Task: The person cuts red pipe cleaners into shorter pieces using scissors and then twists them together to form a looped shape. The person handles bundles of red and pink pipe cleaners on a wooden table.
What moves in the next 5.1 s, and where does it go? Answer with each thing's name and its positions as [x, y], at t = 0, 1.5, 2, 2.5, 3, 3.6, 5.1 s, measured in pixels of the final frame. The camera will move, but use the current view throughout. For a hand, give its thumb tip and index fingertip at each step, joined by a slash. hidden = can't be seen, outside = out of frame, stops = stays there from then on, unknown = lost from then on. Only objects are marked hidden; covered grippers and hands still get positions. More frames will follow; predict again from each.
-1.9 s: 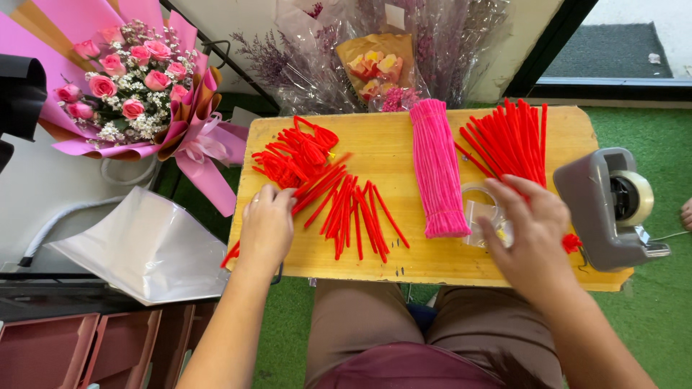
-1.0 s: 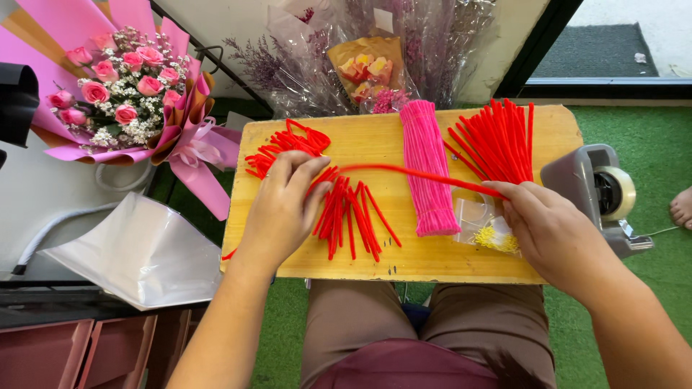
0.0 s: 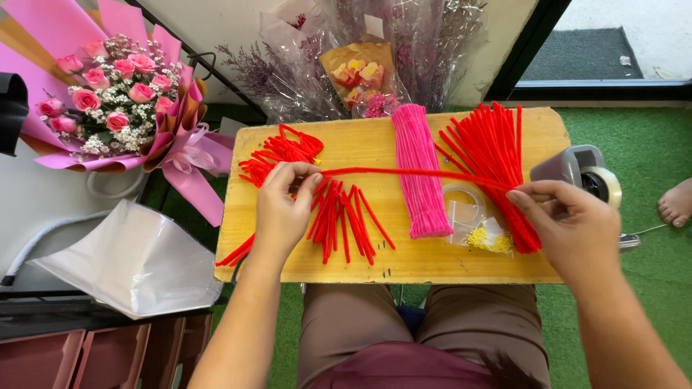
long red pipe cleaner: [413, 172] [403, 148] [378, 178] [375, 190] [382, 191] [392, 206] [459, 209]
left hand: [315, 176]/[318, 176] [401, 201]/[402, 178] [372, 184]/[396, 172] [371, 183]/[381, 181] [380, 204]/[390, 195] [367, 200]/[366, 192] [394, 195]/[395, 185]
right hand: [514, 197]/[522, 192] [422, 235]/[415, 239] [418, 265]/[417, 272] [420, 274]/[417, 282] [431, 274]/[438, 288] [501, 232]/[508, 250] [444, 211]/[448, 201]

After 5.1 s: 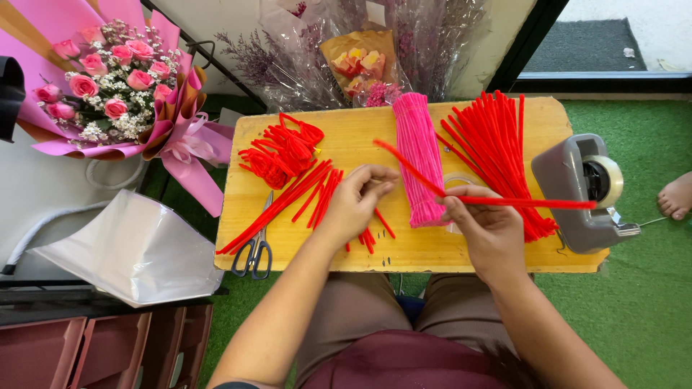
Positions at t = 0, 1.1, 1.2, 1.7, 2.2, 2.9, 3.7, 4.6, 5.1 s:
long red pipe cleaner: [460, 199] [459, 188] [458, 187] [461, 189] [458, 185] [453, 182] [449, 187] [438, 186] [438, 192]
short red pipe cleaner piece: [384, 221] [438, 176] [438, 175] [443, 175] [444, 178] [442, 179] [434, 182] [428, 198] [434, 207]
left hand: [395, 185]/[396, 175] [435, 183]/[431, 171] [438, 183]/[432, 170] [431, 174]/[429, 161] [435, 187]/[434, 183] [429, 182]/[431, 183] [424, 191]/[431, 189] [424, 197]/[434, 180] [427, 199]/[429, 194]

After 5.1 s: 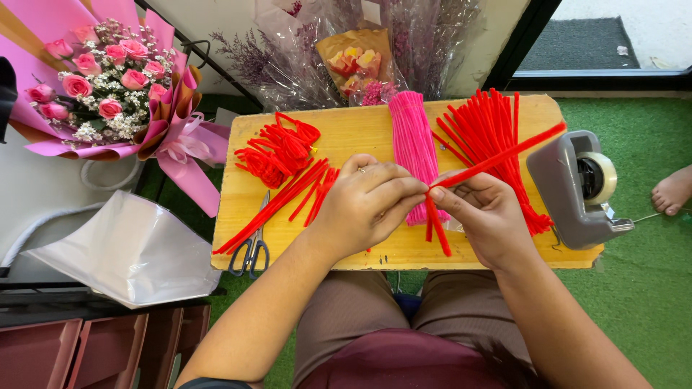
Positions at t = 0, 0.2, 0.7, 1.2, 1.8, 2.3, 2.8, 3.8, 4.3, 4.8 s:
long red pipe cleaner: [435, 188] [434, 187] [434, 191] [438, 187] [427, 191] [421, 185] [423, 182] [426, 191] [441, 184] [458, 181]
short red pipe cleaner piece: [430, 203] [430, 205] [428, 205] [428, 189] [421, 211] [422, 209] [429, 207] [426, 214] [440, 211] [447, 205]
left hand: [424, 195]/[426, 189] [423, 196]/[424, 190] [419, 202]/[422, 196] [419, 194]/[410, 168] [416, 197]/[415, 197] [419, 194]/[417, 190] [415, 185]/[416, 182] [409, 194]/[410, 195] [346, 148]/[353, 130] [362, 200]/[350, 200]
right hand: [434, 193]/[435, 183] [434, 194]/[435, 184] [430, 200]/[432, 190] [437, 191]/[436, 184] [427, 202]/[426, 190] [414, 207]/[420, 194] [416, 204]/[420, 196] [424, 198]/[424, 191] [442, 191]/[440, 183] [457, 188]/[456, 178]

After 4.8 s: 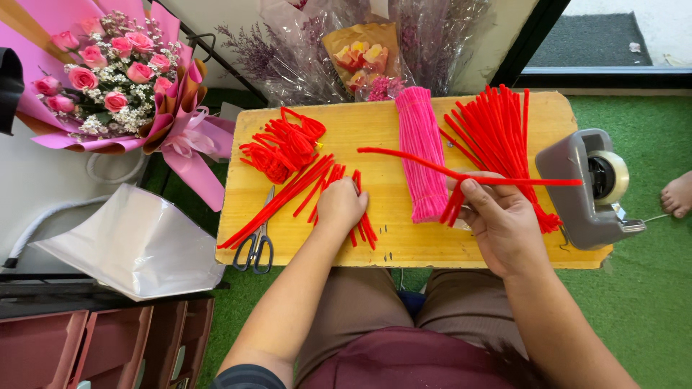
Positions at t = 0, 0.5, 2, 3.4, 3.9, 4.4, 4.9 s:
long red pipe cleaner: [465, 178] [471, 173] [441, 180] [434, 180] [431, 184] [432, 186] [428, 190]
short red pipe cleaner piece: [453, 202] [455, 197] [429, 208] [431, 210] [435, 215] [438, 219] [427, 217]
short red pipe cleaner piece: hidden [348, 175] [430, 164] [425, 168] [425, 175] [425, 178] [411, 208]
left hand: [366, 196]/[354, 196] [344, 162]/[343, 163] [429, 164]/[428, 155] [417, 182]/[416, 179] [420, 187]/[418, 177] [409, 197]/[419, 191] [410, 194]/[410, 191]
right hand: [464, 185]/[463, 175] [469, 178]/[468, 167] [438, 190]/[437, 178] [420, 193]/[425, 180] [422, 195]/[425, 188] [422, 197]/[423, 193] [412, 204]/[416, 193]

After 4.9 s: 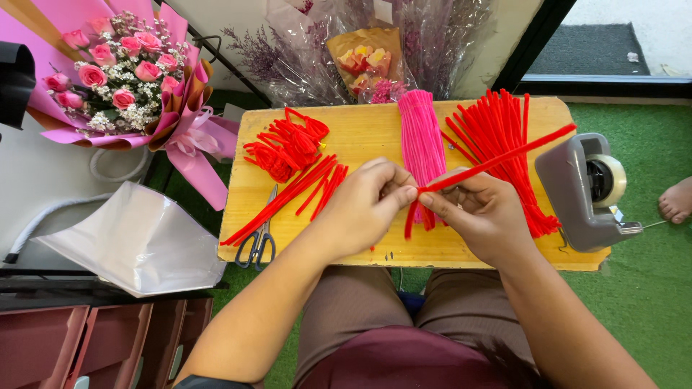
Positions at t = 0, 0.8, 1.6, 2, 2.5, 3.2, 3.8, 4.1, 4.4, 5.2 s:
long red pipe cleaner: [430, 188] [429, 191] [427, 189] [421, 185] [419, 184] [419, 180] [423, 182] [420, 184] [430, 180] [449, 166]
short red pipe cleaner piece: [429, 214] [435, 217] [434, 216] [428, 212] [429, 199] [432, 206] [423, 204] [420, 207] [428, 203] [458, 188]
short red pipe cleaner piece: [414, 205] [416, 199] [415, 189] [415, 210] [417, 197] [415, 204] [412, 205] [410, 207] [415, 203] [442, 189]
left hand: [413, 192]/[413, 190] [416, 197]/[417, 196] [412, 193]/[415, 184] [409, 187]/[414, 190] [406, 184]/[405, 180] [410, 186]/[410, 188] [402, 169]/[406, 177] [405, 183]/[403, 183] [381, 155]/[389, 160] [345, 197]/[340, 197]
right hand: [415, 202]/[419, 190] [424, 205]/[426, 196] [421, 202]/[422, 190] [416, 194]/[416, 182] [408, 210]/[412, 195] [431, 191]/[421, 188] [411, 205]/[409, 199] [411, 206]/[408, 200] [421, 202]/[420, 193] [453, 186]/[454, 174]

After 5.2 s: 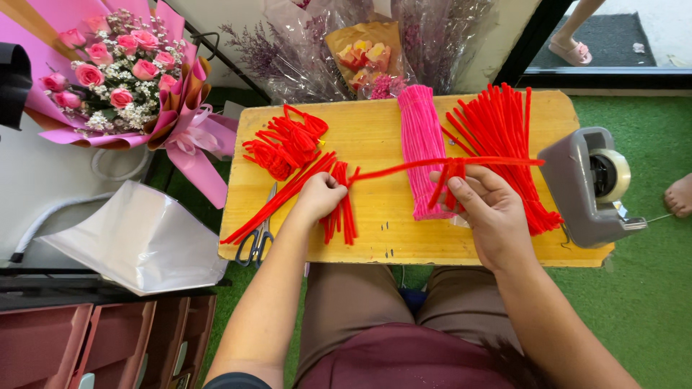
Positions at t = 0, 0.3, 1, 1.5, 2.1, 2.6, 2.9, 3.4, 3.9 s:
long red pipe cleaner: [448, 161] [442, 158] [431, 155] [439, 157] [431, 169] [432, 173] stops
short red pipe cleaner piece: [457, 184] [451, 180] [429, 179] [419, 189] [420, 197] [421, 203] [418, 204] [421, 204] [425, 205]
short red pipe cleaner piece: [441, 185] [435, 182] [414, 178] [405, 194] [399, 199] [403, 204] [401, 204] [406, 202] [410, 206]
short red pipe cleaner piece: hidden [324, 174] [376, 174] [431, 169] [437, 163] [435, 171] [430, 170] [435, 170] [437, 169]
left hand: [344, 193]/[340, 194] [323, 180]/[323, 173] [376, 151]/[367, 137] [436, 146]/[428, 138] [422, 177]/[424, 167] [426, 180]/[430, 168] [425, 185]/[428, 164] [426, 168]/[431, 159] [433, 181]/[434, 175]
right hand: [452, 181]/[454, 169] [445, 178]/[448, 163] [439, 181]/[440, 165] [437, 191]/[438, 171] [436, 181]/[436, 176] [437, 190]/[436, 185] [438, 186]/[437, 183] stops

